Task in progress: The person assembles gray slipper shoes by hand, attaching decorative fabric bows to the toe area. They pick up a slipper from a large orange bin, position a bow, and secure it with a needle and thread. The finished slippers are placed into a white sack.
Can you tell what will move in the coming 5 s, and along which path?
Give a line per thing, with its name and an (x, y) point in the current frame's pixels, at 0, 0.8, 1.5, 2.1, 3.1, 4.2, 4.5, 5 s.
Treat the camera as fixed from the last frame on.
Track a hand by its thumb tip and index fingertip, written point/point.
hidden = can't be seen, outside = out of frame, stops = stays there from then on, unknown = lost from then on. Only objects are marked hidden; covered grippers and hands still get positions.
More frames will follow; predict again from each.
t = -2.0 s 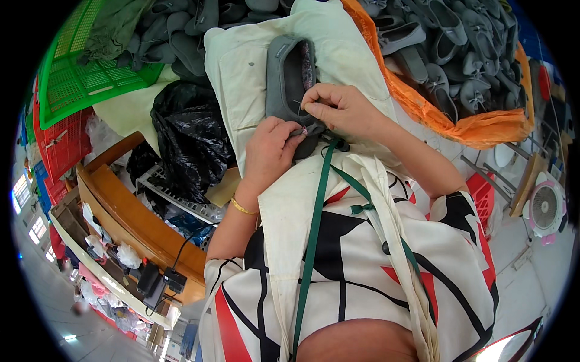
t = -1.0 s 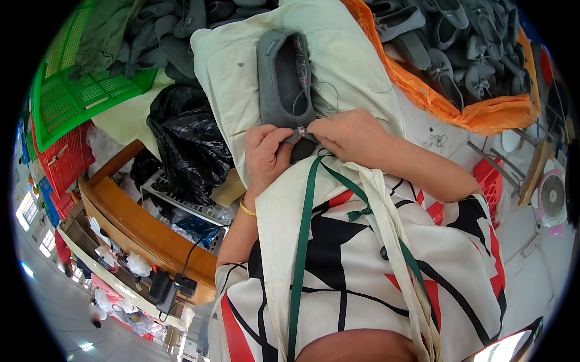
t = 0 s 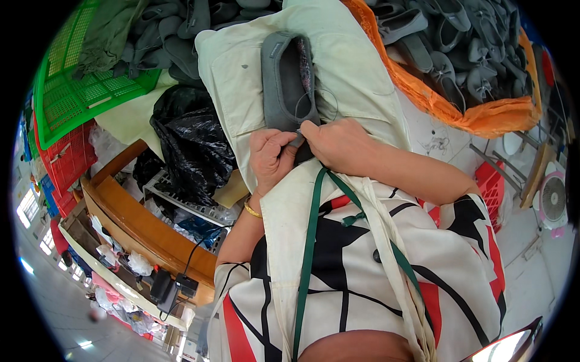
gray slipper with bow: (290, 91) (290, 91) (287, 84) (288, 94) (291, 94) (255, 115) (255, 110) (249, 102)
sewing needle with thread: (300, 131) (301, 125) (294, 98) (285, 61) (423, 11) (407, 14) (304, 34) (252, 61)
left hand: (297, 142)/(293, 136) (300, 147)/(299, 136) (296, 148)/(302, 138) (298, 143)/(293, 131) (297, 136)/(295, 130) (209, 74)/(203, 64) (232, 88)/(217, 89) (241, 101)/(228, 96)
right hand: (321, 146)/(318, 136) (305, 127)/(312, 123) (280, 124)/(287, 120) (289, 63)/(292, 83) outside/(421, 17) (421, 7)/(412, 13) (313, 37)/(305, 30) (258, 92)/(244, 80)

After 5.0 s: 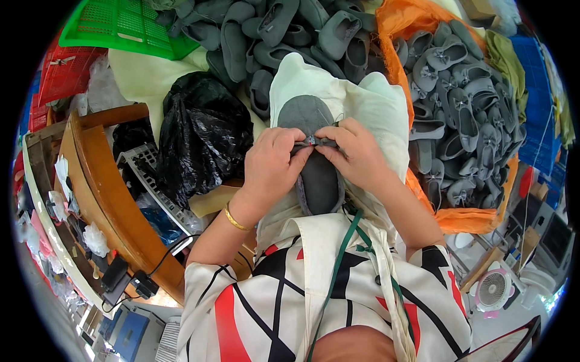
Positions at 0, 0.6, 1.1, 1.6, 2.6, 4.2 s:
sewing needle with thread: (336, 124) (332, 152) (374, 118) hidden hidden (325, 158)
left hand: (306, 150)/(300, 139) (308, 139)/(299, 139) (309, 124)/(302, 130) (307, 125)/(299, 129) (312, 110)/(300, 113) (305, 125)/(296, 124)
right hand: (324, 150)/(321, 136) (327, 164)/(340, 160) (385, 102)/(371, 120) (389, 133)/(388, 158) (383, 144)/(378, 167) (332, 172)/(326, 172)

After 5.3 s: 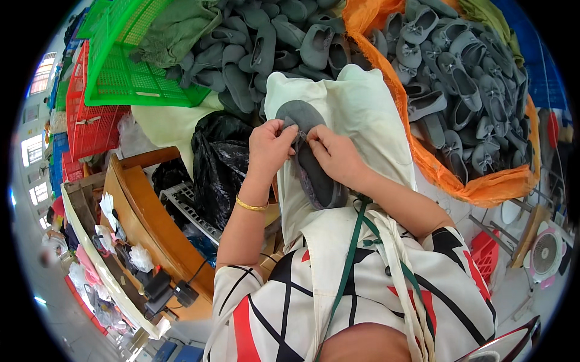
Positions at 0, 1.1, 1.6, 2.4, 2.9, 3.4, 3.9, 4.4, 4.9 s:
sewing needle with thread: (304, 138) (304, 133) (303, 133) (305, 134) (304, 134) (302, 116) (312, 81) (432, 75) (324, 116)
left hand: (296, 128)/(294, 131) (296, 127)/(297, 130) (296, 127)/(297, 132) (295, 126)/(298, 130) (295, 127)/(297, 131) (298, 127)/(300, 131) (303, 130)/(298, 138) (303, 126)/(300, 132) (303, 133)/(298, 120)
right hand: (314, 143)/(313, 140) (313, 138)/(313, 135) (316, 139)/(313, 134) (317, 140)/(314, 135) (312, 139)/(313, 136) (303, 126)/(308, 125) (306, 92)/(309, 97) (431, 72)/(432, 82) (333, 119)/(328, 111)

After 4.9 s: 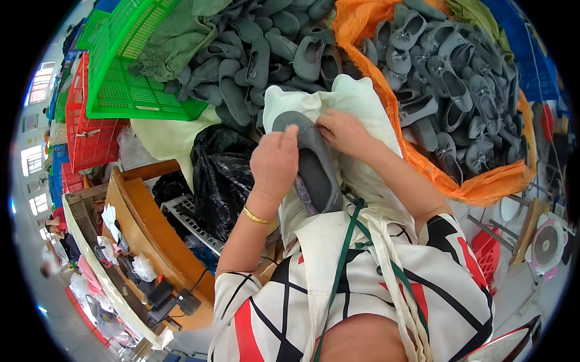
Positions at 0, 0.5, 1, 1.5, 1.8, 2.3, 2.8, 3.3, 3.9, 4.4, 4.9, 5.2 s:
gray slipper with bow: (311, 163) (311, 168) (306, 194) (316, 189) (332, 200) (333, 198) (330, 201) (330, 199) (336, 197) (334, 197) (338, 198) (333, 199)
sewing needle with thread: (316, 125) (308, 99) hidden hidden hidden (371, 198) (344, 163) (355, 155) (403, 143) (471, 188) (377, 196) (345, 162)
left hand: (296, 142)/(291, 130) (297, 149)/(292, 131) (308, 158)/(306, 148) (328, 156)/(330, 152) (332, 170)/(340, 155) (342, 176)/(336, 179) (337, 171)/(335, 173) (331, 172)/(330, 175) (340, 170)/(323, 176) (339, 165)/(330, 153) (341, 167)/(340, 172) (341, 173)/(338, 174)
right hand: (325, 127)/(320, 120) (312, 96)/(308, 114) (336, 154)/(336, 171) (362, 177)/(357, 191) (370, 175)/(367, 174) (378, 205)/(376, 201) (355, 170)/(354, 168) (360, 152)/(358, 156) (407, 142)/(404, 146) (484, 200)/(478, 191) (384, 208)/(383, 205) (354, 170)/(354, 167)

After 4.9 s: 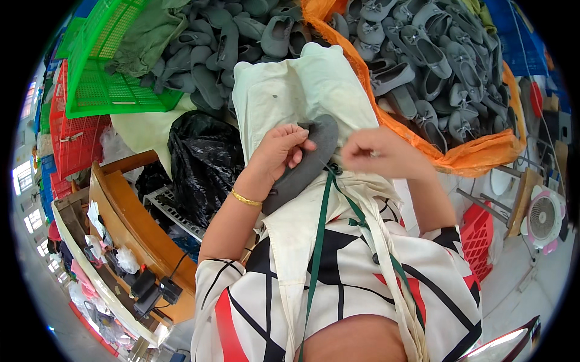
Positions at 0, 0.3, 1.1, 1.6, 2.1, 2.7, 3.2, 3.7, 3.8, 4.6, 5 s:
sewing needle with thread: (343, 156) (310, 127) (378, 94) (382, 92) (408, 57) hidden hidden hidden hidden hidden (360, 103)
metal thread snips on green ribbon: (333, 167) (333, 167) (333, 167) (333, 167) (333, 167) (353, 163) (430, 130) (320, 127) (318, 127) (313, 154) (322, 164)
left hand: (306, 131)/(305, 138) (307, 139)/(304, 140) (301, 134)/(302, 140) (309, 134)/(306, 133) (305, 126)/(302, 126) (302, 122)/(302, 124) (301, 121)/(302, 123) (302, 124)/(303, 126) (302, 124)/(303, 126) (299, 127)/(299, 129) (302, 155)/(298, 155)
right hand: (352, 168)/(350, 165) (321, 135)/(321, 132) (384, 91)/(381, 93) (386, 91)/(383, 94) (403, 77)/(406, 69) (359, 171)/(354, 153) (431, 132)/(424, 106) (322, 134)/(335, 130) (320, 134)/(332, 130) (310, 159)/(320, 144) (375, 96)/(371, 101)

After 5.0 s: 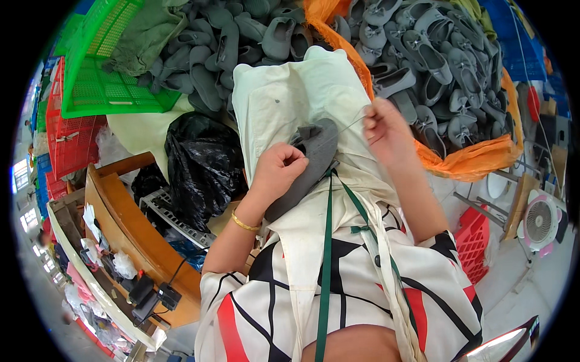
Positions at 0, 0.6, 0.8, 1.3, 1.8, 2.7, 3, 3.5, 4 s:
gray slipper with bow: (306, 168) (316, 156) (311, 159) (292, 169) (462, 65) hidden hidden hidden hidden
black plastic bag: (204, 165) (204, 165) (204, 165) (204, 165) (204, 165) (191, 171) (197, 168) (200, 170) (215, 168)
left hand: (305, 161)/(301, 161) (318, 170)/(317, 164) (314, 172)/(316, 162) (317, 184)/(320, 164) (265, 129)/(256, 122) (218, 174)/(212, 177) (210, 162)/(201, 160) (237, 178)/(240, 180) (260, 178)/(259, 174)
right hand: (380, 103)/(376, 108) (370, 116)/(363, 118) (347, 134)/(348, 134) (340, 152)/(342, 155) (448, 108)/(436, 103) (355, 78)/(352, 78) (347, 78)/(345, 79) (348, 80)/(348, 79) (342, 78)/(342, 77)

